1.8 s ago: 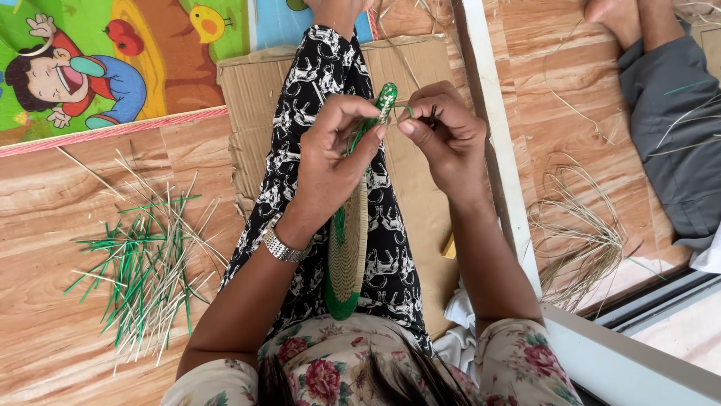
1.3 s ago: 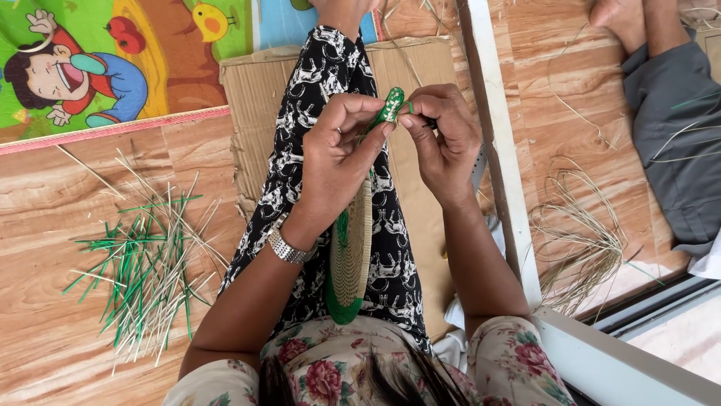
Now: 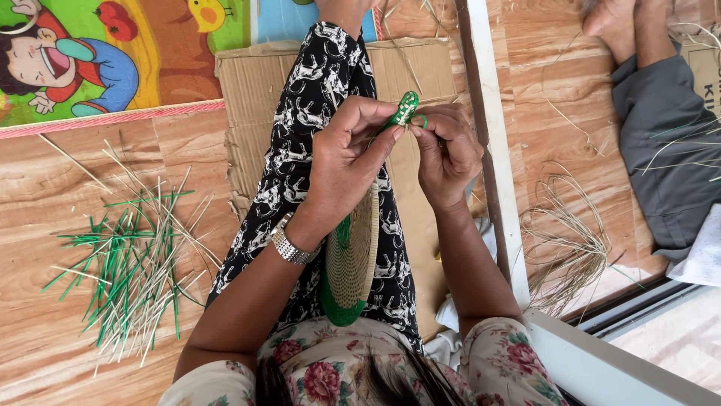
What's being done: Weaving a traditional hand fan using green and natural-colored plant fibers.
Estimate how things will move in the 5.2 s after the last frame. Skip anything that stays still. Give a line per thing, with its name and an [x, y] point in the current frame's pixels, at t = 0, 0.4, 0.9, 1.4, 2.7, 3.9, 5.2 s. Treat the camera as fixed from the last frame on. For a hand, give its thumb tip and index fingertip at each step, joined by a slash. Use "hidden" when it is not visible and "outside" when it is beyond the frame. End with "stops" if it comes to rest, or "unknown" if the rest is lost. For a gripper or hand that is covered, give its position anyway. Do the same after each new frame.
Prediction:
green and natural woven hand fan: [355, 226] [360, 224] [364, 226] [361, 226] [364, 208] [362, 196] [358, 201]
kitchen knife with yellow handle: [465, 248] [465, 248] [465, 248] [465, 248] [465, 248] [454, 188] [431, 132]
left hand: [400, 132]/[398, 110] [404, 141]/[408, 133] [404, 136]/[407, 108] [407, 134]/[407, 98] [412, 134]/[416, 135] [384, 130]/[377, 118] [413, 118]/[405, 113]
right hand: [412, 123]/[415, 124] [418, 129]/[417, 126] [421, 129]/[421, 129] [423, 122]/[421, 125] [407, 137]/[410, 137] [455, 190]/[471, 189] [415, 131]/[413, 144]

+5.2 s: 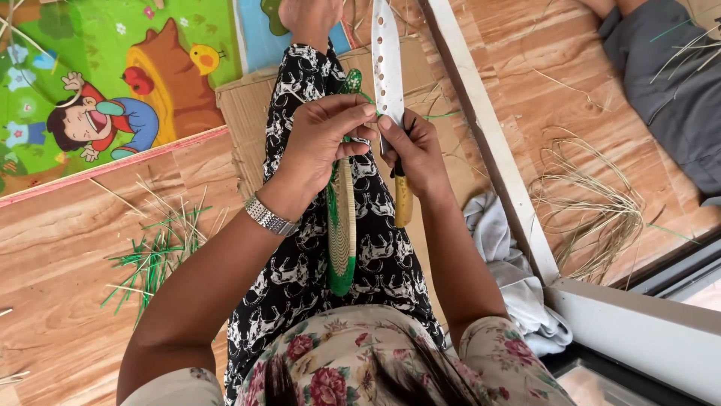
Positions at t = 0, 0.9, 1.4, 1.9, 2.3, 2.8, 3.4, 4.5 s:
green and natural woven hand fan: [341, 197] [340, 203] [334, 198] [347, 204] [353, 207] [347, 211] [348, 212] [346, 195]
kitchen knife with yellow handle: [392, 118] [385, 130] [432, 160] [433, 212] [444, 221] stops
awl with black wrapped handle: hidden hidden hidden hidden [394, 127] [372, 143] [374, 170] [464, 197]
left hand: [373, 109]/[369, 108] [377, 126]/[375, 129] [341, 127]/[339, 124] [347, 100]/[351, 104] [366, 103]/[365, 97] [350, 141]/[346, 110] [364, 171]/[364, 160] [377, 179]/[388, 169]
right hand: [384, 122]/[386, 136] [382, 143]/[379, 152] [423, 147]/[431, 171] [442, 171]/[438, 165] [402, 135]/[388, 117] [383, 150]/[375, 138] [378, 179]/[378, 165] [421, 193]/[428, 187]

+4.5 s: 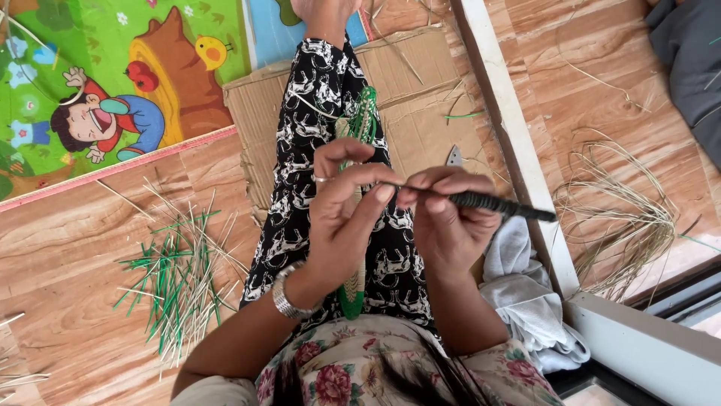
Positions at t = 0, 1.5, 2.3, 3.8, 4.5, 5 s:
green and natural woven hand fan: [356, 201] [349, 221] [346, 225] [362, 225] [370, 233] [373, 227]
awl with black wrapped handle: [479, 202] [430, 212] [448, 59] hidden hidden hidden
left hand: [388, 185]/[399, 175] [371, 130]/[368, 80] [370, 136]/[357, 81] [369, 142]/[394, 118] [368, 176]/[393, 147] [360, 179]/[381, 156]
right hand: [434, 196]/[442, 189] [375, 156]/[383, 155] [388, 107]/[389, 100] [382, 148]/[385, 135] [385, 172]/[389, 167] [390, 208]/[377, 185]

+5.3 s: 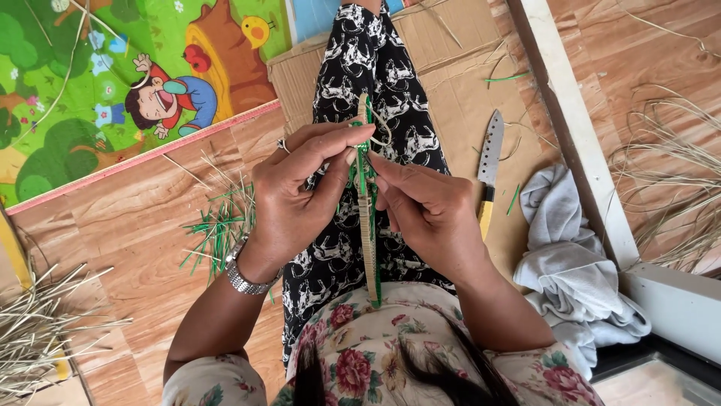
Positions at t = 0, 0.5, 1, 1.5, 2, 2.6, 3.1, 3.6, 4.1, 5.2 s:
left hand: [350, 156]/[364, 129] [362, 154]/[384, 123] [348, 138]/[372, 115] [333, 126]/[353, 116] [337, 117]/[348, 109] [356, 120]/[374, 107] [348, 102]/[379, 90] [345, 102]/[370, 88] [303, 78]/[304, 68] [335, 134]/[332, 129]
right hand: [386, 188]/[370, 160] [405, 187]/[383, 160] [386, 162]/[371, 153] [368, 154]/[354, 142] [373, 152]/[350, 137] [392, 147]/[368, 137] [377, 136]/[376, 137] [371, 132]/[373, 131] [365, 132]/[371, 133] [355, 136]/[361, 137]

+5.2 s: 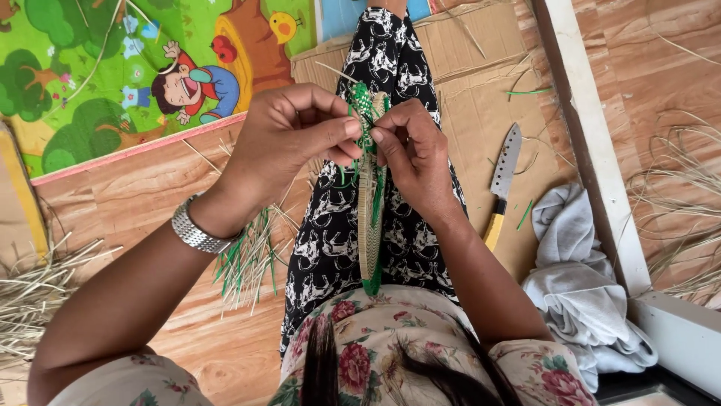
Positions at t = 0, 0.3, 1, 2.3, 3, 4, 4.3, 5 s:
left hand: [353, 128]/[351, 123] [345, 115]/[344, 106] [343, 118]/[338, 110] [343, 111]/[337, 111] [344, 110]/[336, 111] [374, 118]/[370, 117] [365, 110]/[362, 108] [352, 107]/[350, 109]
right hand: [375, 133]/[380, 134] [375, 133]/[378, 132] [372, 129]/[375, 129] [372, 129]/[367, 127] [383, 130]/[369, 125] [415, 149]/[393, 134] [393, 133]/[382, 124] [377, 125]/[367, 122]

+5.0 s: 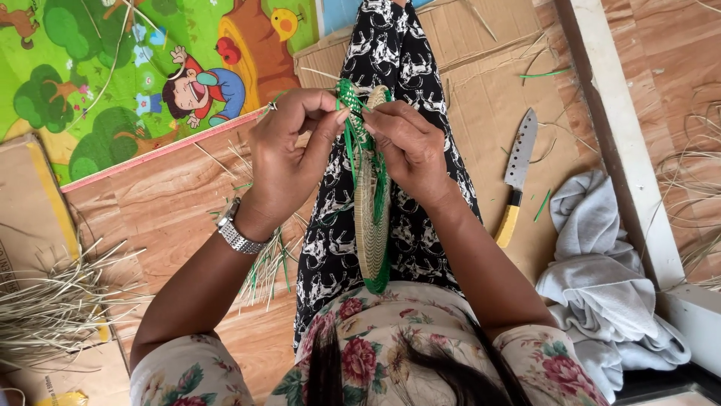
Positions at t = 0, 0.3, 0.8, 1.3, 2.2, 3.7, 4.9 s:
left hand: [339, 105]/[337, 107] [336, 109]/[335, 109] [331, 110]/[330, 109] [325, 109]/[324, 109] [322, 116]/[320, 115] [317, 111]/[314, 114] [322, 109]/[319, 113]
right hand: [371, 121]/[360, 118] [370, 123]/[356, 116] [367, 125]/[352, 120] [360, 124]/[349, 120] [358, 124]/[345, 120] [354, 123]/[342, 122] [353, 126]/[339, 121]

